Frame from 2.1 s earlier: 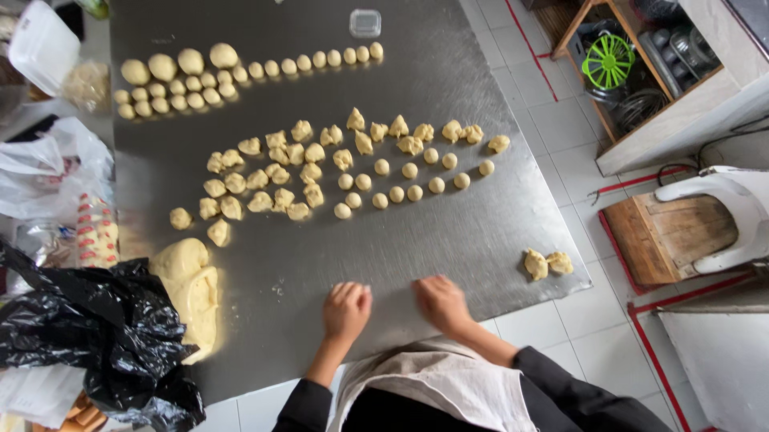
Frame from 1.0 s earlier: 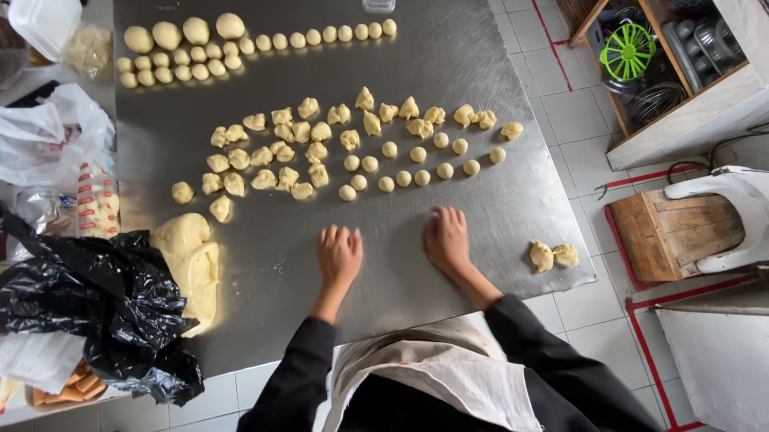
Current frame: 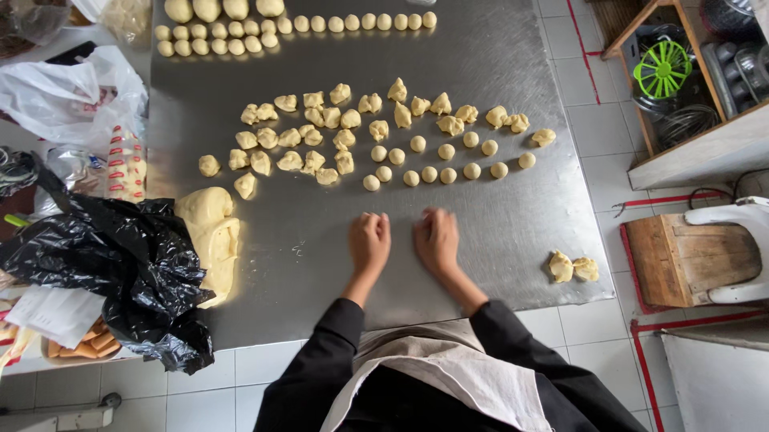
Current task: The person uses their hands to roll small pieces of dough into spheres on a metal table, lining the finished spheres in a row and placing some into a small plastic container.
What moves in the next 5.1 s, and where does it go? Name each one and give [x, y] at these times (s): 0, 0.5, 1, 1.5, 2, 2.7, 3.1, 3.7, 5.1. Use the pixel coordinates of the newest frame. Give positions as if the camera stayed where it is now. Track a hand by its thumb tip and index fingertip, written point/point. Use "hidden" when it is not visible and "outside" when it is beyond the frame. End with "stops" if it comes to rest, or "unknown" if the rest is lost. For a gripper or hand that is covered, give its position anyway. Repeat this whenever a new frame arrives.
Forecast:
small dough ball: [371, 235] [380, 250] [384, 261] [380, 276] [367, 263] [348, 204] stops
small dough ball: [436, 233] [425, 247] [428, 261] [439, 279] [437, 258] [402, 206] stops
small dough piece: [560, 266] [560, 266] [560, 266] [560, 266] [560, 266] [560, 266] [560, 266] [382, 285] [361, 292]
small dough piece: [586, 269] [586, 269] [586, 269] [586, 269] [586, 269] [586, 269] [572, 256] [475, 281] [447, 283]
left hand: [390, 219]/[382, 234] [395, 232]/[388, 243] [401, 245]/[393, 254] [395, 261]/[389, 270] [383, 261]/[355, 241] [320, 211]/[299, 200] [513, 272]/[521, 241] [399, 277]/[381, 279] [381, 270]/[379, 273]
right hand: [425, 223]/[426, 214] [413, 240]/[414, 229] [415, 254]/[414, 248] [424, 273]/[421, 266] [424, 268]/[439, 242] [532, 256]/[551, 242] [564, 265]/[565, 246] [455, 275]/[460, 270] [431, 273]/[432, 268]

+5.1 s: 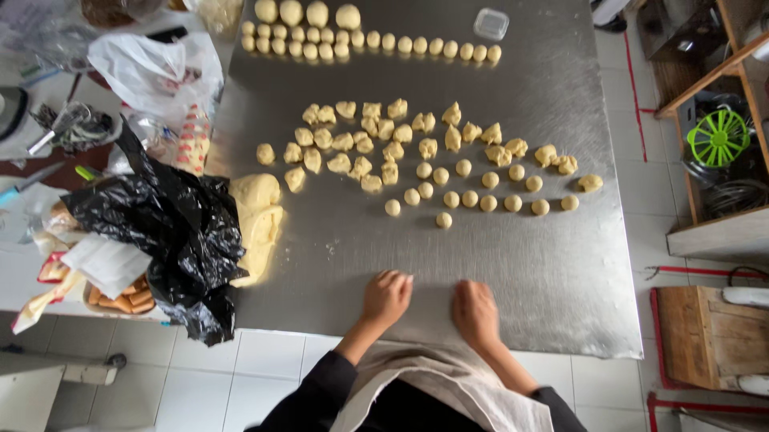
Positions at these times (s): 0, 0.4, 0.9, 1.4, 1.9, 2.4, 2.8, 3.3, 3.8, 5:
small dough piece: [389, 293] [409, 282] [405, 287] [399, 297] [392, 296] [379, 279] [395, 283] [371, 272] [364, 251] hidden
small dough piece: [475, 305] [454, 287] [455, 297] [462, 309] [468, 313] [475, 304] [465, 301] [480, 291] [483, 265] hidden
left hand: [410, 278]/[406, 281] [429, 266]/[421, 276] [425, 271]/[415, 279] [420, 283]/[409, 292] [412, 283]/[400, 292] [398, 258]/[387, 273] [415, 271]/[406, 278] [393, 261]/[382, 273] [385, 238]/[378, 248] [379, 196]/[382, 182]
right hand: [457, 294]/[458, 288] [438, 278]/[444, 272] [441, 288]/[441, 281] [445, 296]/[446, 293] [451, 301]/[451, 297] [453, 287]/[456, 280] [449, 289]/[450, 279] [466, 278]/[466, 270] [472, 256]/[472, 252] [402, 186]/[397, 172]

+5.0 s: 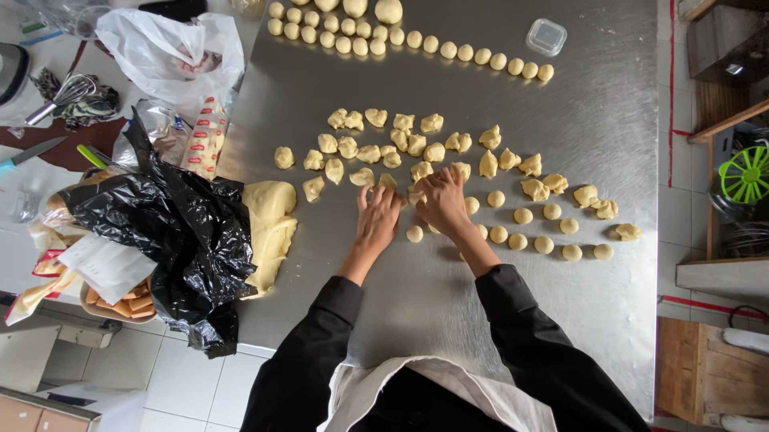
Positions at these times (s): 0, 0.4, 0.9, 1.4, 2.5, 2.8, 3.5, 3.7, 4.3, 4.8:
small dough piece: [386, 198] [384, 305] [376, 278] [390, 271] [371, 301] [404, 290] [380, 281] [403, 312] [373, 293] [383, 305]
small dough piece: [418, 196] [471, 323] [506, 307] [493, 284] [492, 336] [451, 302] [487, 298] [448, 333] [491, 312] [452, 300]
left hand: [395, 211]/[401, 198] [391, 306]/[385, 296] [397, 272]/[385, 273] [409, 260]/[400, 267] [391, 280]/[381, 290] [423, 271]/[411, 282] [399, 262]/[390, 271] [423, 292]/[413, 300] [391, 272]/[382, 281] [396, 296]/[381, 275]
right hand: [422, 203]/[417, 189] [466, 329]/[478, 312] [496, 294]/[507, 291] [480, 273]/[486, 273] [481, 314]/[482, 308] [440, 294]/[445, 287] [474, 283]/[478, 279] [434, 319]/[435, 312] [477, 296]/[480, 294] [442, 303]/[453, 282]

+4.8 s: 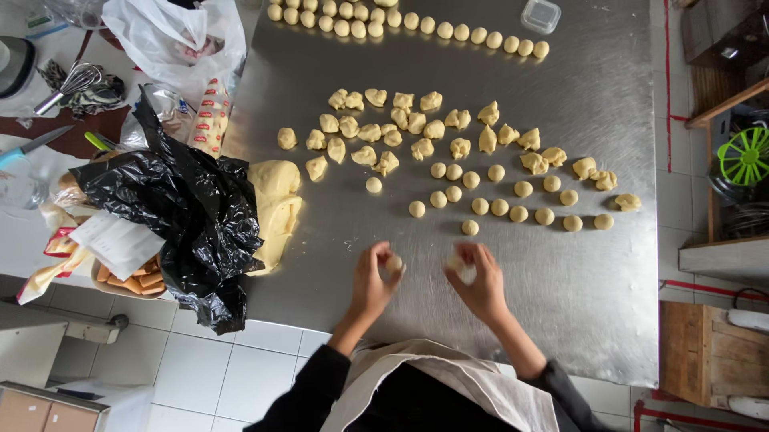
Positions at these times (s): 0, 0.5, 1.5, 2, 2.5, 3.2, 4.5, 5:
small dough piece: [392, 263] [358, 197] stops
small dough piece: [458, 263] [442, 242] [412, 200] stops
small dough piece: [316, 168] [318, 173] [382, 270] [395, 253] [401, 249] [380, 300] [407, 289] [390, 294]
small dough piece: [386, 163] [392, 169] [500, 284] [489, 263] [475, 258] [495, 320] [472, 302] [485, 325]
left hand: [403, 267]/[389, 245] [338, 182]/[321, 162] [403, 262]/[393, 259] [416, 239]/[405, 244] [422, 236]/[412, 244] [405, 281]/[393, 291] [427, 275]/[418, 280] [410, 275]/[400, 283]
right hand: [448, 271]/[459, 250] [386, 175]/[390, 159] [486, 266]/[492, 267] [474, 249]/[478, 247] [460, 244]/[466, 238] [477, 303]/[478, 295] [455, 286]/[461, 283] [469, 311]/[468, 305]

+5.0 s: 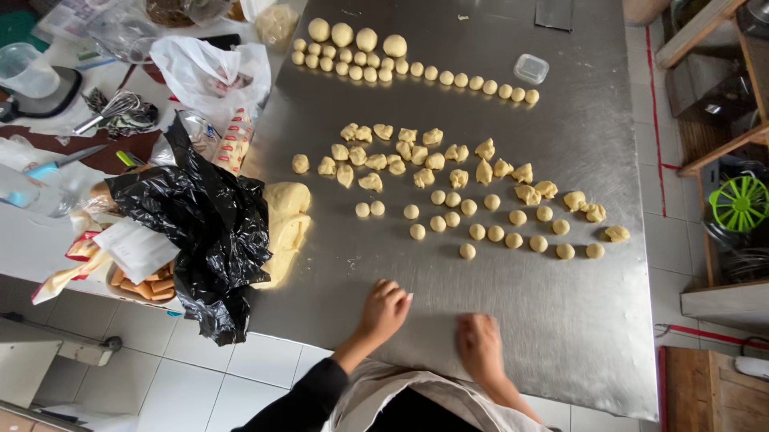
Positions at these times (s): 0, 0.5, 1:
small dough piece: [388, 302] [376, 299] [364, 292]
small dough piece: [478, 337] [496, 334] [497, 330]
left hand: [409, 290]/[398, 297] [396, 294]/[389, 299] [384, 281]/[375, 290]
right hand: [464, 328]/[464, 321] [479, 319]/[481, 313] [497, 310]/[499, 307]

